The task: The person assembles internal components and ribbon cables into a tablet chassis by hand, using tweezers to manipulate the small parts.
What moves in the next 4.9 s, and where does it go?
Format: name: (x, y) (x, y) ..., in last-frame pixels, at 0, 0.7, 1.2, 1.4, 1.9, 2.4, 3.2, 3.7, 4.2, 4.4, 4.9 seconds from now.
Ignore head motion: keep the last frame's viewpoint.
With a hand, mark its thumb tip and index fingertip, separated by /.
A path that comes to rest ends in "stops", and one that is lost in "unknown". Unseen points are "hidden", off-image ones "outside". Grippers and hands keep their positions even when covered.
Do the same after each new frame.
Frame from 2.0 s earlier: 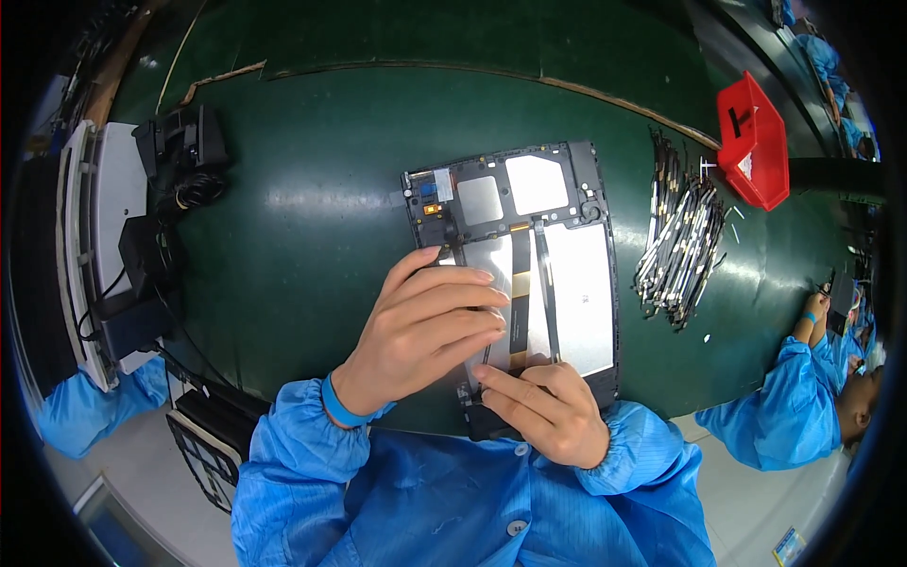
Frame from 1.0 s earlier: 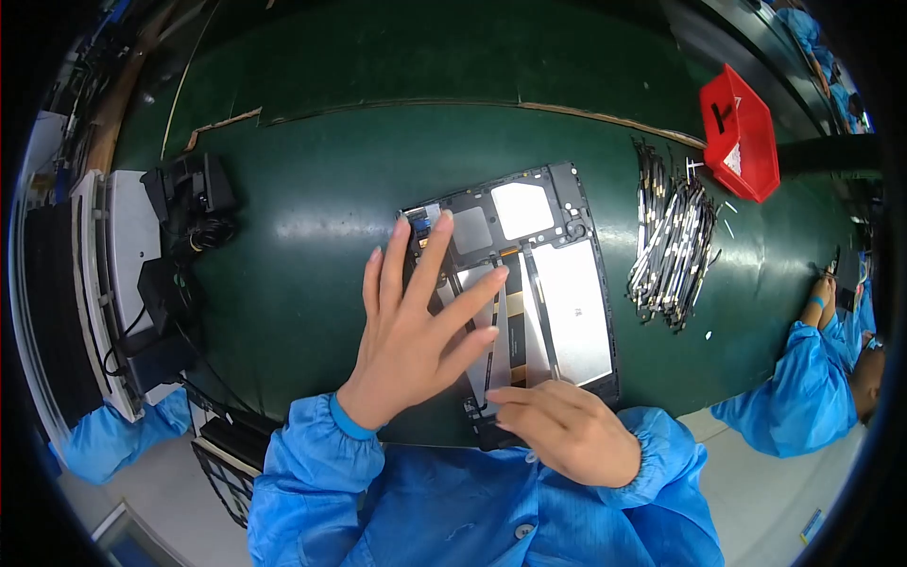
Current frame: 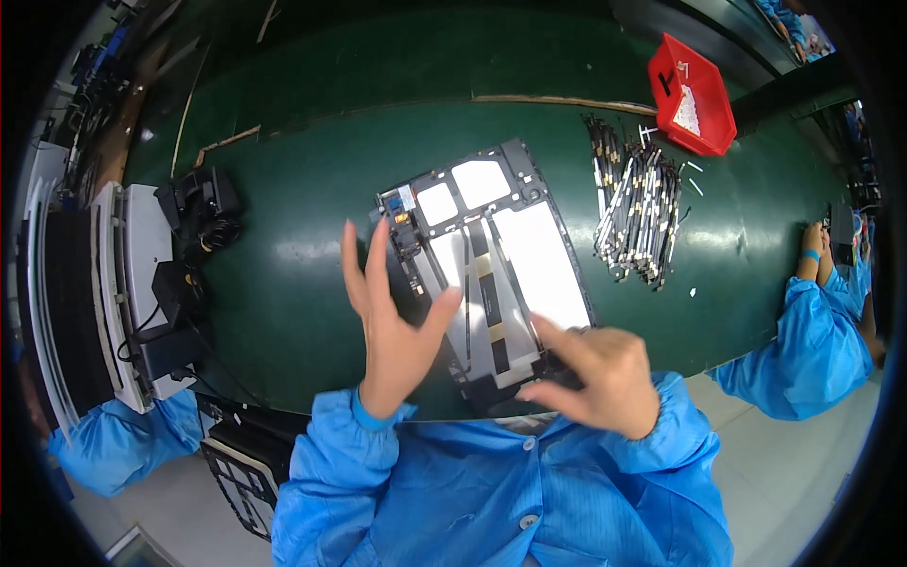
black tablet chassis with silver panels: (482, 275) (483, 258) outside outside outside stops
left hand: (455, 295)/(392, 226) (417, 402)/(374, 326) (380, 12)/outside (396, 9)/(366, 4) (533, 148)/(534, 102) (524, 126)/(530, 108) (518, 130)/(525, 118) stops
right hand: (525, 392)/(541, 311) (574, 341)/(580, 285) (559, 312)/(573, 295) (546, 319)/(564, 301) (520, 334)/(549, 333) (465, 318)/(470, 301) (458, 319)/(463, 306) stops

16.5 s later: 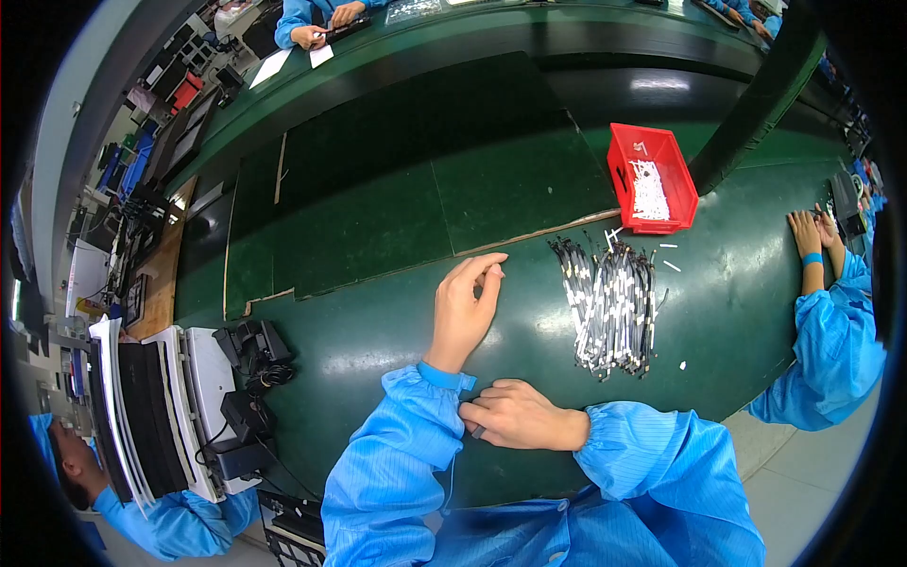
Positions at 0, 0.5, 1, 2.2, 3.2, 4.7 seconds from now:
right hand: (476, 430)/(473, 418) (474, 430)/(471, 418) (461, 431)/(461, 420) (463, 428)/(462, 419) (449, 418)/(451, 407) (426, 431)/(433, 417)

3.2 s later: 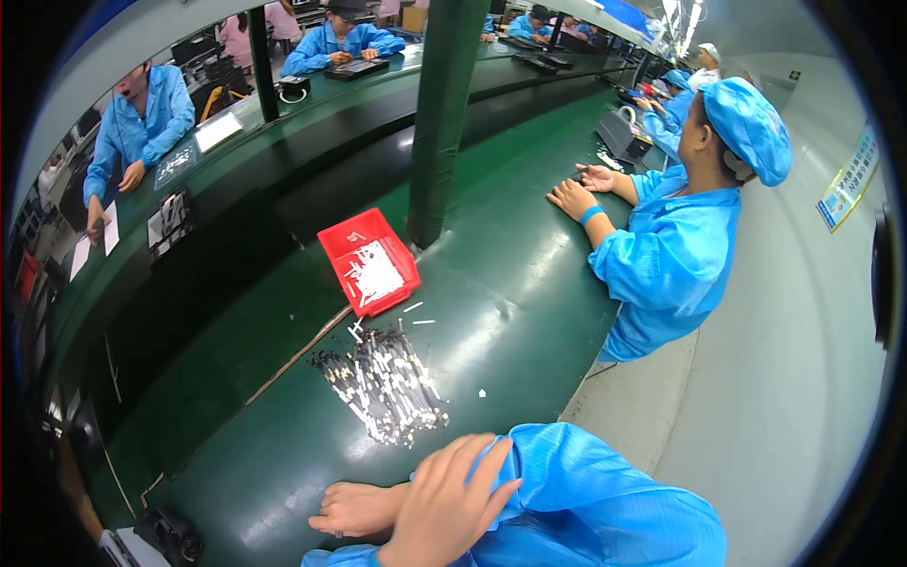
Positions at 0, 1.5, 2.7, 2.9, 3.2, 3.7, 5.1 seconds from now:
left hand: (505, 477)/(496, 453) (518, 504)/(531, 488) (523, 504)/(524, 498) (526, 497)/(522, 500) stops
right hand: (331, 532)/(326, 523) (319, 549)/(316, 537) (330, 566)/(338, 540) outside/(338, 541) (330, 566)/(337, 541) (332, 554)/(334, 537) (337, 550)/(330, 536)

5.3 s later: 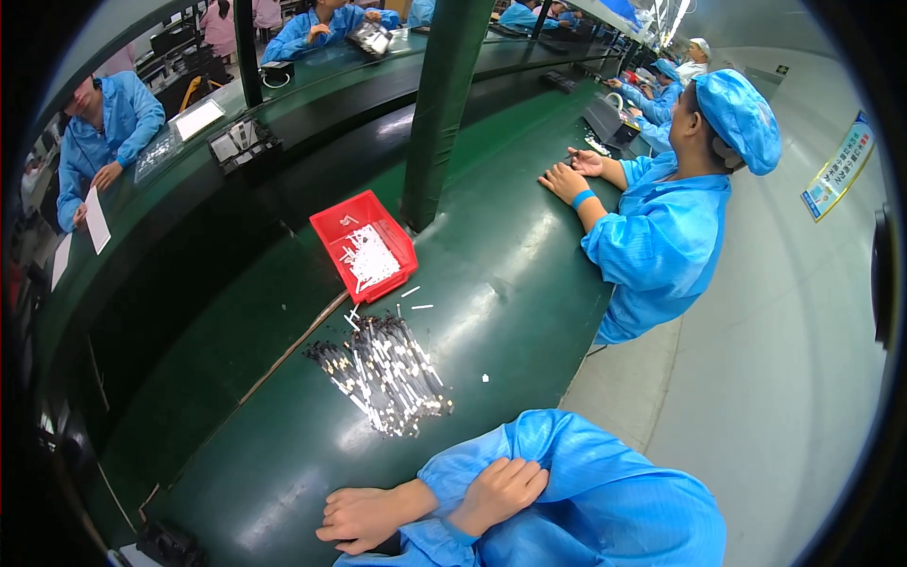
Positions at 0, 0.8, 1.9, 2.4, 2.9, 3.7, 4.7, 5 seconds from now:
left hand: (535, 478)/(530, 484) (535, 479)/(530, 485) (535, 477)/(529, 484) (535, 476)/(529, 484) (534, 477)/(528, 483) (535, 478)/(533, 483) outside/(515, 558) outside
right hand: (344, 548)/(333, 534) (341, 546)/(337, 533) (352, 554)/(342, 548) (352, 549)/(343, 550) (351, 547)/(345, 548) (351, 548)/(343, 546) (360, 546)/(350, 544) (346, 525)/(340, 518)

